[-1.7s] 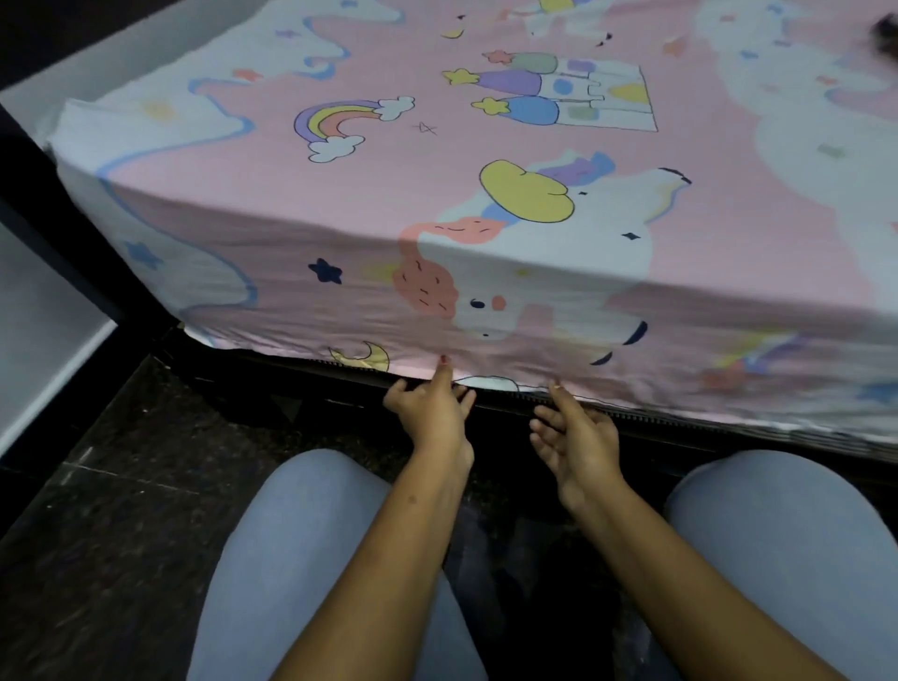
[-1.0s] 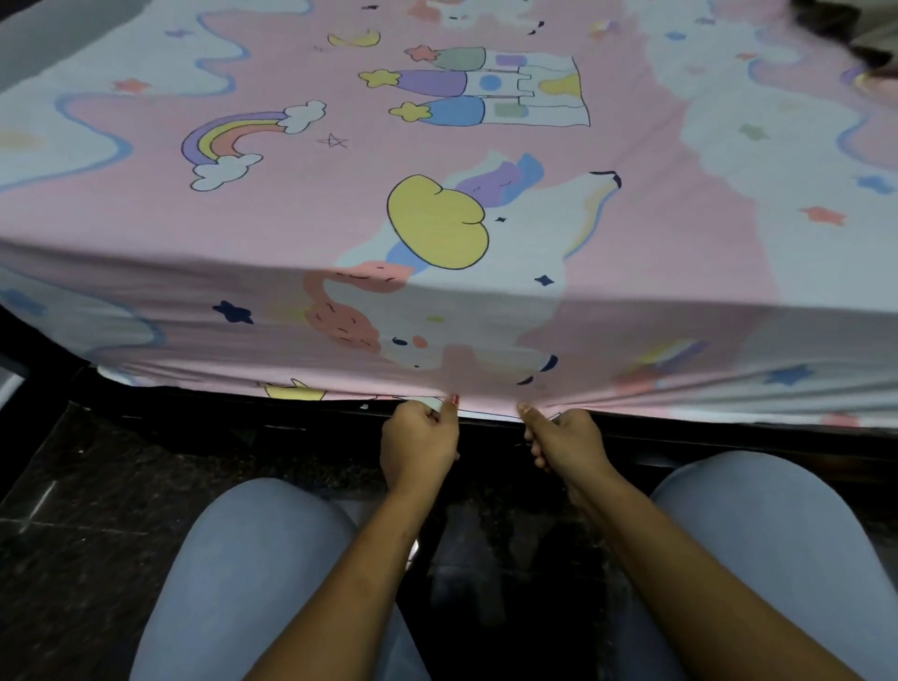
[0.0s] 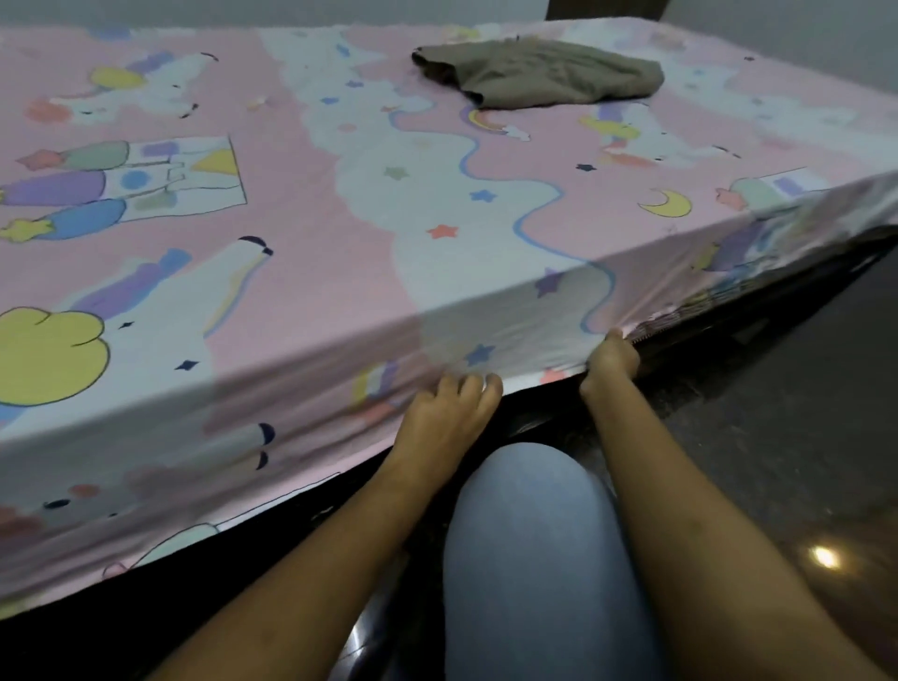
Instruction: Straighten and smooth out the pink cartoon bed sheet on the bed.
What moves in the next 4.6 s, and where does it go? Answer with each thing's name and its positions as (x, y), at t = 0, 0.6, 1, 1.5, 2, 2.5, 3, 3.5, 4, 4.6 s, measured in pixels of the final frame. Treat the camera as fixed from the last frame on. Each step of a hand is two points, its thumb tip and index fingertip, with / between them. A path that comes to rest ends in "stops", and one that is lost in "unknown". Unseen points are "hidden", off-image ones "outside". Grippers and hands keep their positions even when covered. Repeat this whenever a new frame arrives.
pink cartoon bed sheet: (407, 225) (421, 226) (434, 225) (458, 201) (491, 176) (533, 180) (510, 183) (488, 170) (428, 141) (266, 198)
left hand: (452, 424)/(471, 392) (459, 449)/(473, 423) (480, 395)/(493, 384) (520, 397)/(528, 386) (616, 290)/(671, 248) (648, 310)/(686, 279) (586, 376)/(619, 354) (652, 294)/(660, 287) (418, 230)/(409, 199) (247, 275)/(237, 241)
right hand: (609, 332)/(591, 338) (600, 346)/(598, 356) (682, 302)/(657, 321) (676, 316)/(677, 320) (711, 300)/(684, 320) (721, 295)/(715, 302) (709, 309)/(714, 317) (700, 310)/(728, 312) (421, 168)/(419, 151) (314, 233)/(342, 211)

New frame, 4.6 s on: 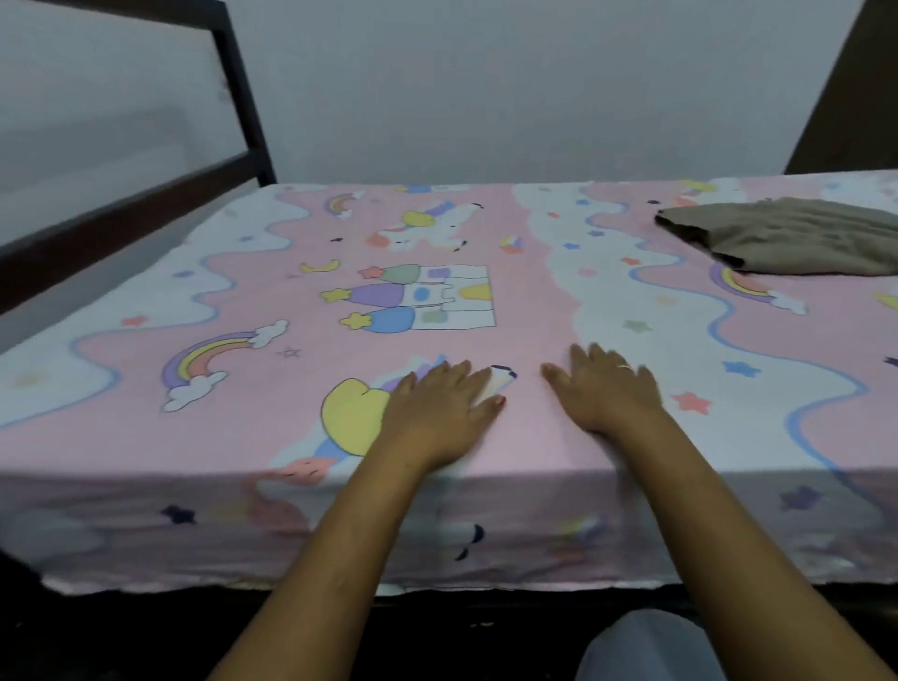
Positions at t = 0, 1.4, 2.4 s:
pink cartoon bed sheet: (519, 330) (381, 335) (733, 279)
left hand: (496, 391)/(489, 359) (332, 363)/(330, 330) (830, 491)/(764, 405)
right hand: (548, 363)/(571, 345) (340, 369)/(340, 344) outside

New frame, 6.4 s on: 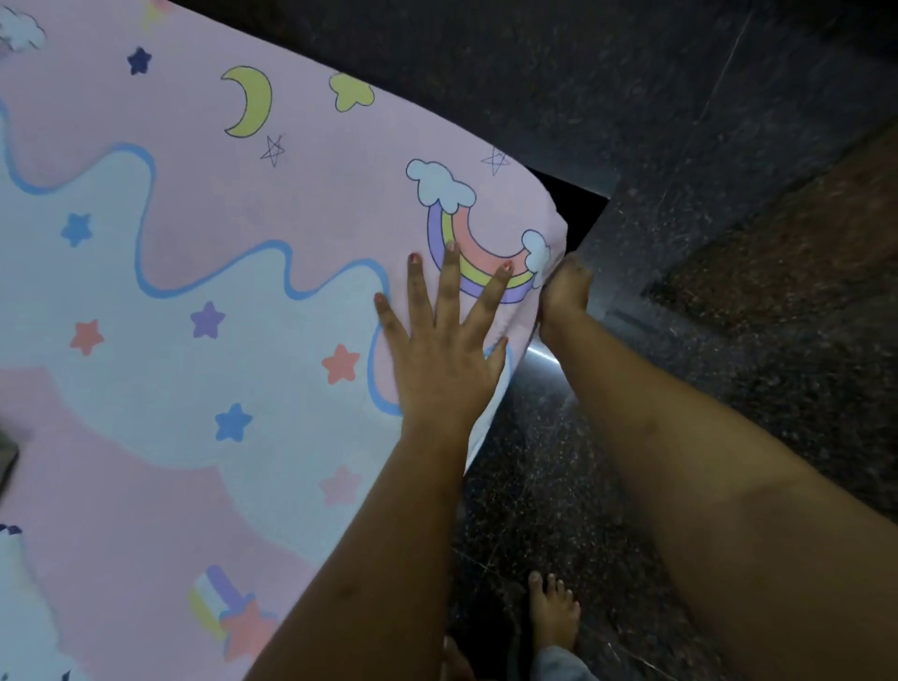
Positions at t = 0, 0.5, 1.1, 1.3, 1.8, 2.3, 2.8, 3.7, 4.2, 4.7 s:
pink cartoon bed sheet: (224, 337) (210, 310) (173, 309) (143, 265) (103, 362) (36, 448) (64, 405) (12, 242) outside outside
left hand: (502, 329)/(491, 261) (504, 330)/(495, 263) (487, 211)/(457, 150) (462, 171)/(422, 117) (316, 304)/(276, 331) (330, 313)/(296, 333) (260, 257)/(220, 287) (224, 66)/(189, 136) (172, 28)/(130, 98) outside/(17, 82)
right hand: (557, 243)/(543, 259) (552, 249)/(541, 268) (548, 289)/(553, 290) (556, 199)/(561, 209) (370, 283)/(343, 288) (260, 311)/(228, 319) (112, 71)/(72, 42) (116, 73)/(63, 80) (87, 24)/(66, 65) outside

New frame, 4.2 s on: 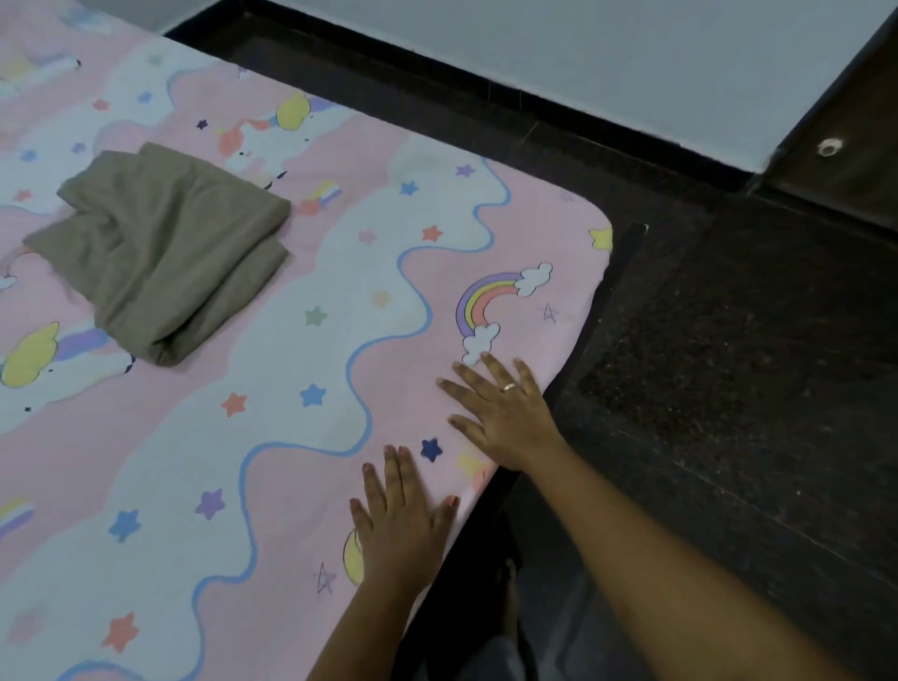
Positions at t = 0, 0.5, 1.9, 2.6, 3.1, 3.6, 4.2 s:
pink cartoon bed sheet: (246, 365) (299, 279) (377, 193) (365, 219) (347, 229) (309, 204) (321, 193)
left hand: (452, 486)/(396, 444) (507, 328)/(466, 324) (517, 162)/(480, 163) (535, 177)/(498, 171) (537, 187)/(500, 174) (439, 155)/(400, 166) (435, 153)/(395, 161)
right hand: (453, 415)/(446, 380) (532, 246)/(534, 214) (509, 171)/(499, 160) (526, 246)/(525, 251) (535, 244)/(536, 248) (440, 164)/(446, 188) (440, 173)/(445, 185)

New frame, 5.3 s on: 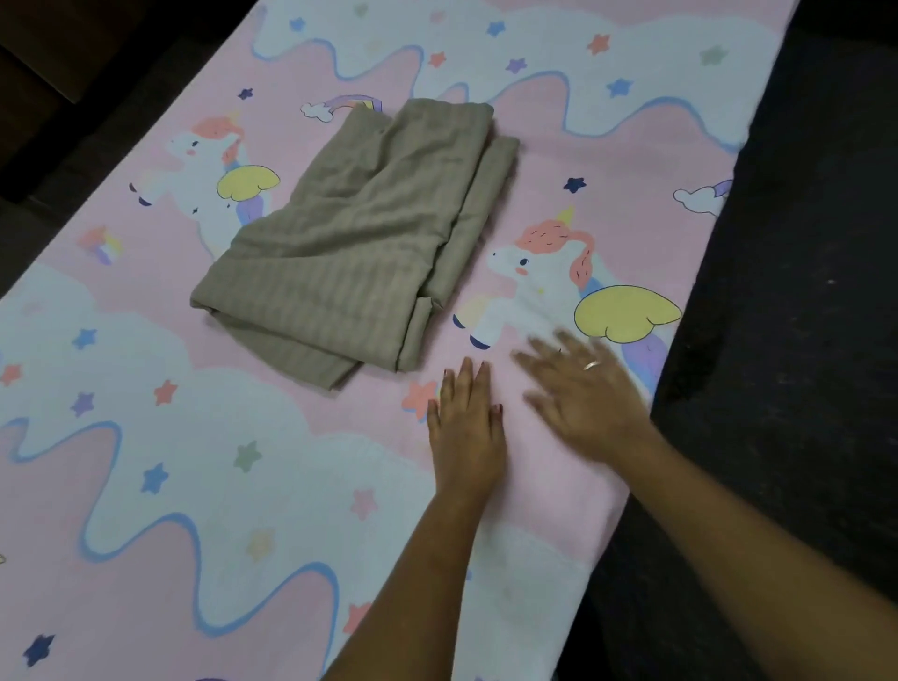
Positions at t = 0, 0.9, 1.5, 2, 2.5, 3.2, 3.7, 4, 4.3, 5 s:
pink cartoon bed sheet: (372, 386) (475, 277) (527, 180) (536, 109) (482, 59) (491, 63) (536, 21) outside outside outside
left hand: (487, 401)/(480, 361) (595, 268)/(546, 258) (607, 276)/(565, 248) (577, 221)/(548, 194) (540, 161)/(509, 135) (554, 101)/(514, 104) (624, 48)/(584, 63) (670, 39)/(634, 50) (690, 25)/(646, 39) outside/(688, 5)
right hand: (534, 388)/(529, 361) (671, 145)/(682, 113) (721, 123)/(726, 89) (635, 154)/(615, 148) (536, 119)/(516, 121) (560, 62)/(543, 63) (633, 16)/(616, 20) outside outside outside

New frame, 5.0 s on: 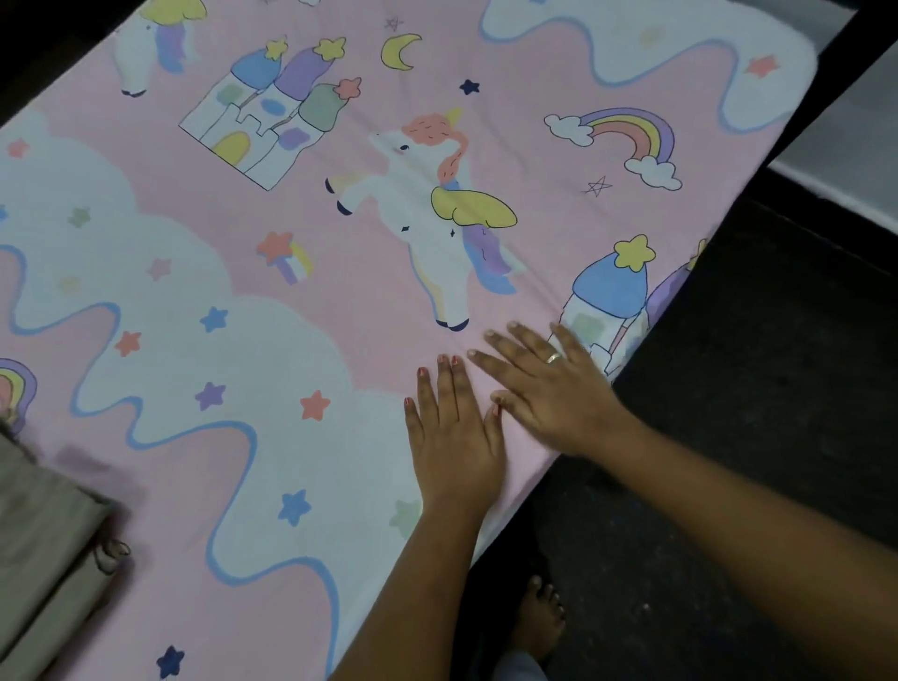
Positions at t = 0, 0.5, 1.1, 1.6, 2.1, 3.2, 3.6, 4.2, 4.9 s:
pink cartoon bed sheet: (323, 316) (319, 303) (335, 245) (338, 220) (367, 204) (448, 139) (449, 131) (452, 118) (530, 105)
left hand: (487, 399)/(455, 371) (494, 389)/(459, 341) (509, 321)/(495, 300) (524, 296)/(507, 276) (535, 267)/(513, 250) (644, 152)/(604, 144) unknown
right hand: (498, 395)/(483, 359) (472, 357)/(460, 330) (474, 282)/(457, 264) (489, 204)/(477, 189) (613, 114)/(630, 85) outside/(716, 22) unknown

